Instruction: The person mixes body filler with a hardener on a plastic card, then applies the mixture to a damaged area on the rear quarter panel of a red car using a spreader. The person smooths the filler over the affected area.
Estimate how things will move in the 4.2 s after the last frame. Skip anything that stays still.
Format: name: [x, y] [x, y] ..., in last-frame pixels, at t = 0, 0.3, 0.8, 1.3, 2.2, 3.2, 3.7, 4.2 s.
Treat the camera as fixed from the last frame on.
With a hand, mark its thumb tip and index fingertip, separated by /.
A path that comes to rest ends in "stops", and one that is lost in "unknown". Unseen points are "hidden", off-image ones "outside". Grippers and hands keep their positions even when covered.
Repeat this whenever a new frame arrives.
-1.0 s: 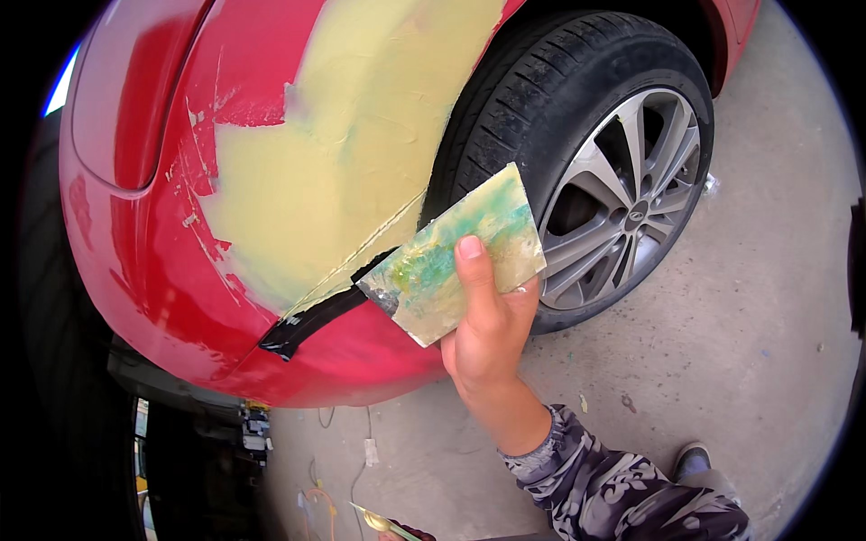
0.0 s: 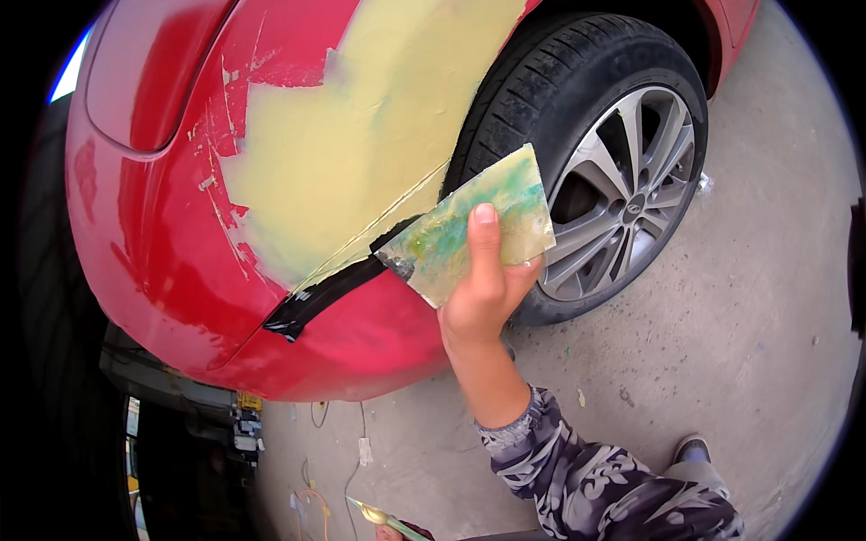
green-stained rectangular filler spreader: [471, 226] [459, 225] [470, 212] [467, 197] [511, 210] [462, 237] [465, 238] [461, 227]
putty knife loaded with yellow filler: [387, 519] [387, 519] [386, 523] [396, 517] [398, 515] stops
right hand: [490, 210]/[486, 201] [479, 206]/[475, 194] [479, 189]/[478, 180] [463, 173]/[465, 160] [522, 194]/[523, 171] [487, 219]/[483, 200] [484, 222]/[474, 211] [480, 212]/[470, 205]

